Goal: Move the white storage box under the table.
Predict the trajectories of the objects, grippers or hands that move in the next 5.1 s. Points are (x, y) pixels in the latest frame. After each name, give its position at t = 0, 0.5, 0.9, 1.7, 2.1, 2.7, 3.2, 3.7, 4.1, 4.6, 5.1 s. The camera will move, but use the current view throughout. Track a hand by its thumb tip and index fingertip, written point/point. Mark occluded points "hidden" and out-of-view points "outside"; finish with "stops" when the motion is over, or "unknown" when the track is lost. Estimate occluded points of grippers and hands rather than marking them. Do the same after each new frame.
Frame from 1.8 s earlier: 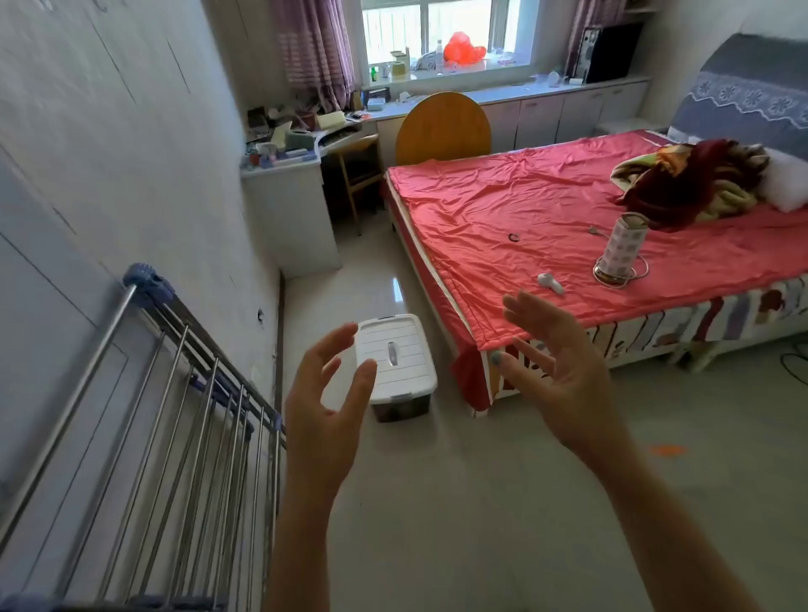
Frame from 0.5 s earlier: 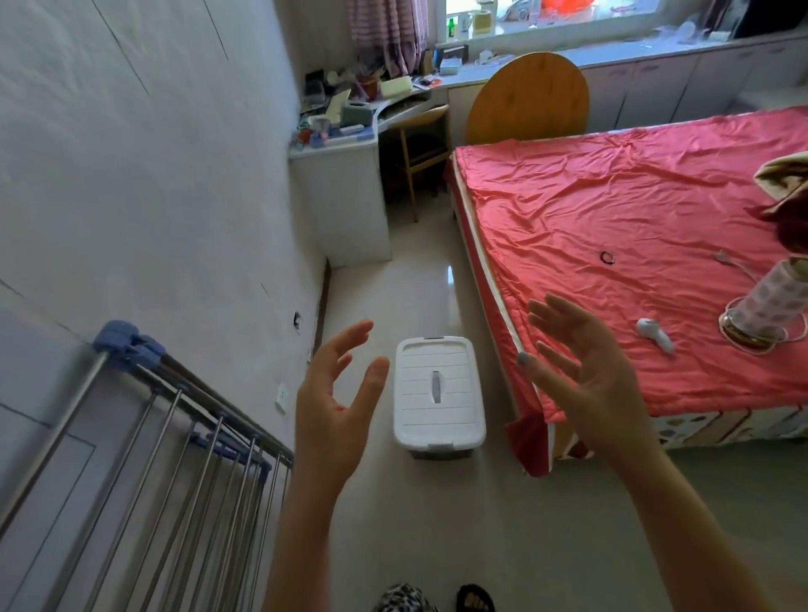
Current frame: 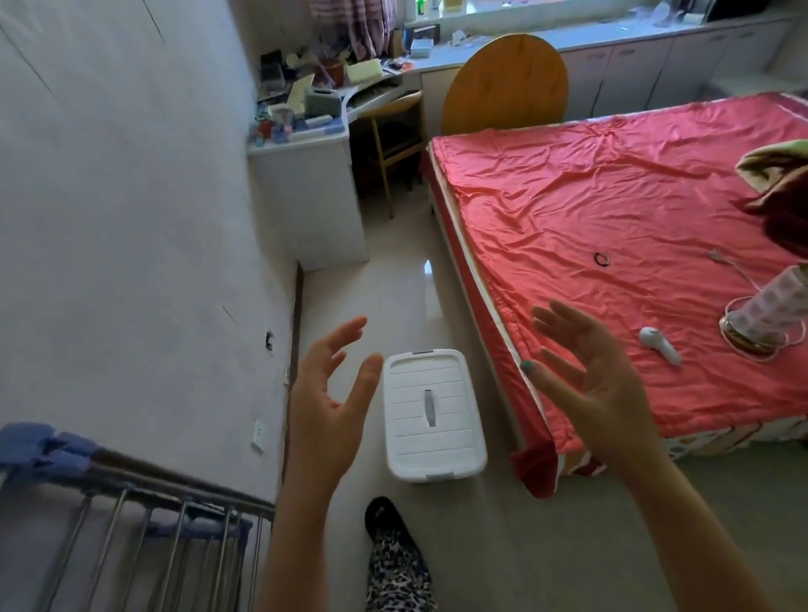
large white-lidded storage box: (431, 410) (431, 410) (431, 410) (431, 410) (431, 410) (431, 410) (430, 411) (432, 415) (429, 398) (425, 355) (426, 298)
left hand: (374, 358)/(363, 317) (330, 277)/(326, 256) (348, 268)/(345, 255) (392, 319)/(382, 310) (400, 356)/(390, 346) (405, 396)/(387, 390) (406, 408)/(381, 408) (405, 418)/(384, 415) (400, 403)/(378, 399) (392, 357)/(369, 352) (387, 298)/(360, 294)
right hand: (524, 368)/(544, 302) (428, 292)/(447, 251) (434, 277)/(453, 246) (453, 325)/(463, 306) (450, 356)/(463, 343) (454, 391)/(478, 383) (455, 403)/(480, 398) (456, 409)/(477, 405) (455, 393)/(475, 388) (455, 351)/(469, 345) (462, 295)/(491, 270)

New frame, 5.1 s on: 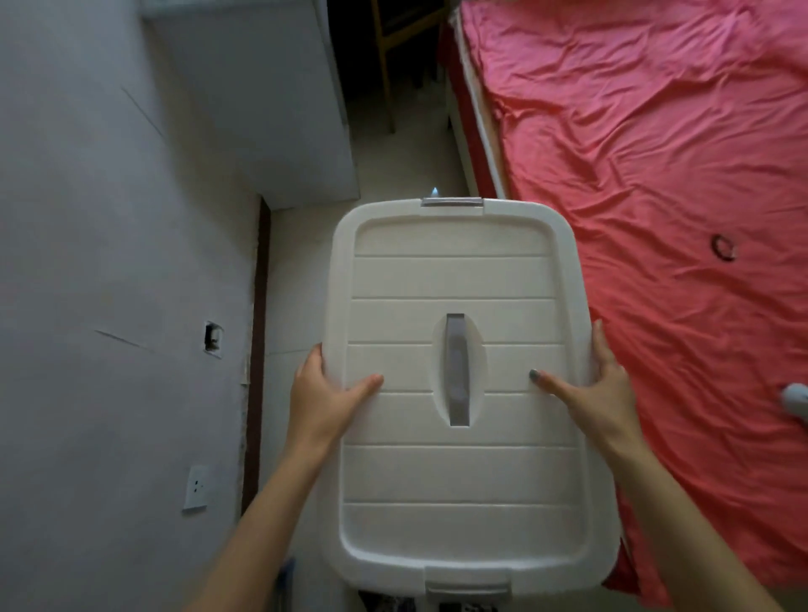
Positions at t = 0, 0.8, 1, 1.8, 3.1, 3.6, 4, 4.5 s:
large white-lidded storage box: (458, 372) (460, 341) (442, 337) (190, 318) outside outside outside (246, 74)
left hand: (381, 377)/(330, 351) (299, 326)/(225, 294) (251, 319)/(170, 289) outside outside outside (157, 15)/(128, 24) (200, 88)/(173, 96)
right hand: (530, 376)/(592, 319) (602, 339)/(709, 241) (608, 332)/(724, 214) (431, 298)/(571, 160) outside outside outside (294, 71)/(332, 43)

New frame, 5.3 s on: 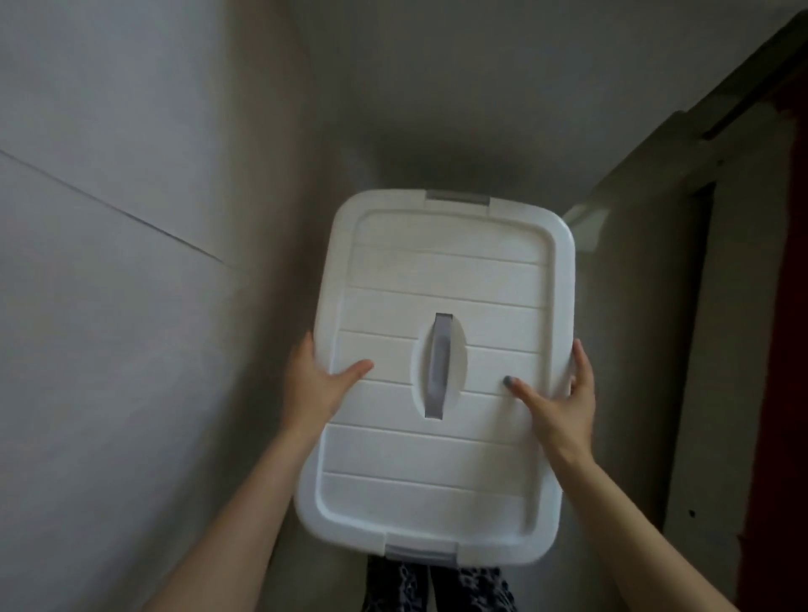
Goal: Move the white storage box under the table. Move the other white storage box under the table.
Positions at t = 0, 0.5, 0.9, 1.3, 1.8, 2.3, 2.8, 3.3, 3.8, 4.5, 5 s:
large white-lidded storage box: (439, 368) (423, 362) (410, 360) (402, 364) (399, 365) (403, 361) (403, 361) (403, 361) (403, 361) (403, 361) hidden
left hand: (371, 364)/(326, 336) (368, 351)/(329, 331) (363, 346)/(334, 326) (359, 351)/(330, 333) (357, 349)/(321, 322) (370, 331)/(342, 295) (387, 287)/(343, 213) unknown
right hand: (509, 379)/(573, 340) (473, 367)/(516, 338) (459, 368)/(493, 337) (452, 375)/(484, 343) (453, 374)/(486, 342) (466, 343)/(492, 308) (523, 307)/(562, 241) unknown

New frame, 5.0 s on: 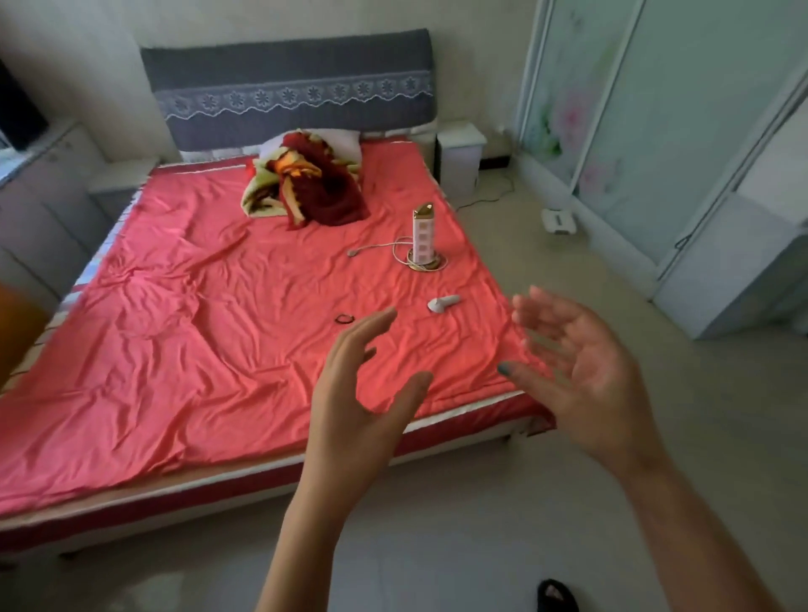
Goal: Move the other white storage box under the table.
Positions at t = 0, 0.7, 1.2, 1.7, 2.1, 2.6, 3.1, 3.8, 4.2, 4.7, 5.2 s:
left hand: (424, 374)/(396, 313) (699, 280)/(672, 234) (783, 230)/(775, 190) outside (799, 133)/(792, 113) (784, 104)/(777, 84) (741, 92)/(731, 77) (661, 70)/(655, 55) (637, 65)/(632, 51) (614, 66)/(608, 55) (594, 92)/(588, 87)
right hand: (503, 369)/(528, 289) (797, 284)/outside outside outside outside outside (795, 90)/(799, 74) (700, 62)/(704, 51) (669, 59)/(674, 46) (637, 58)/(636, 52) (614, 92)/(617, 82)

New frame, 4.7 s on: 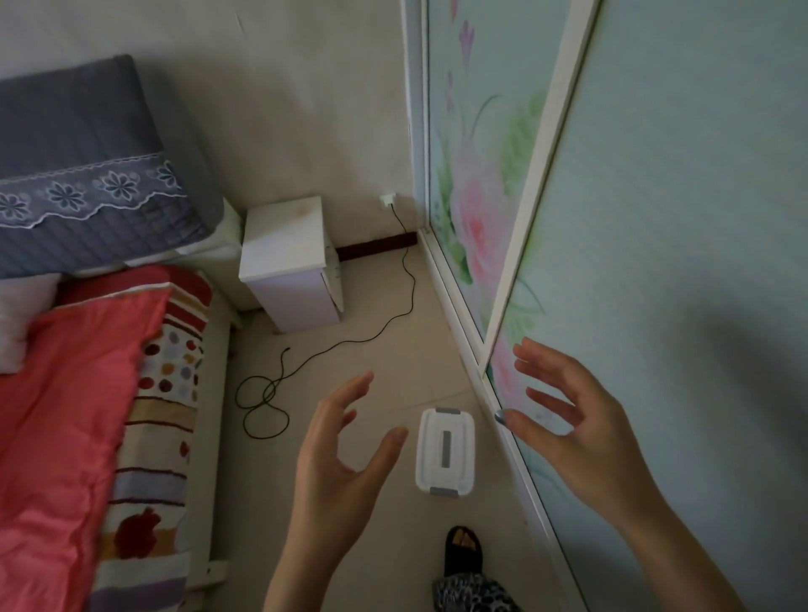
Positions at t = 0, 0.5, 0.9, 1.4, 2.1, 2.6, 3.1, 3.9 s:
small white storage box with gray latches: (446, 450) (446, 450) (446, 450) (446, 450) (446, 450) (445, 449) (438, 428) (418, 333)
left hand: (399, 432)/(372, 376) (415, 369)/(400, 339) (413, 393)/(404, 376) (416, 425)/(409, 414) (425, 443)/(410, 434) (423, 449)/(417, 444) (410, 430)/(407, 423) (376, 335)/(370, 325)
right hand: (505, 421)/(518, 347) (482, 369)/(499, 325) (465, 396)/(485, 367) (455, 425)/(475, 411) (452, 449)/(466, 435) (454, 454)/(468, 440) (449, 433)/(464, 415) (431, 338)/(457, 314)

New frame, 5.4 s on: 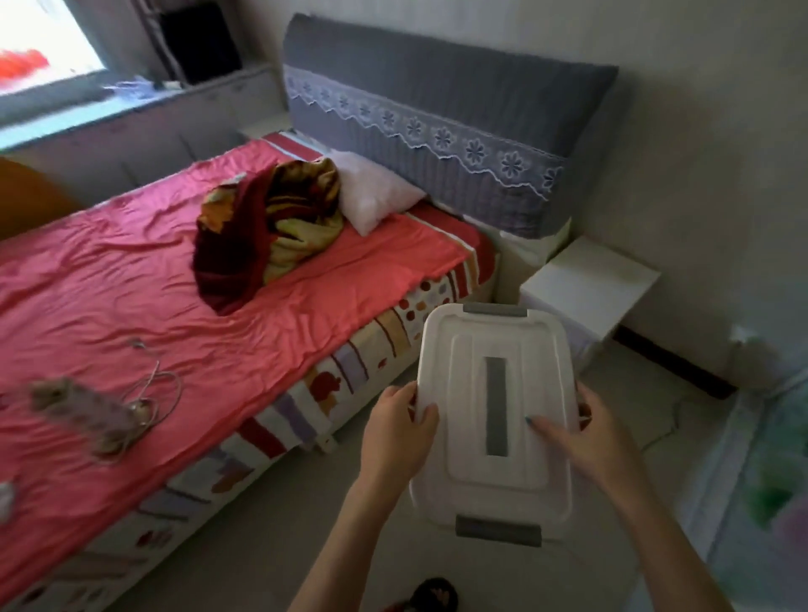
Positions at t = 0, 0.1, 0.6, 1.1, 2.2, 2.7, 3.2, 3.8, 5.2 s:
small white storage box with gray latches: (496, 410) (470, 417) (332, 482) outside outside hidden hidden hidden outside
left hand: (435, 402)/(434, 393) (409, 417)/(407, 407) (261, 521)/(258, 507) outside unknown
right hand: (526, 419)/(554, 379) (501, 422)/(528, 377) (366, 469)/(382, 402) (164, 592)/(191, 489) outside outside outside outside outside

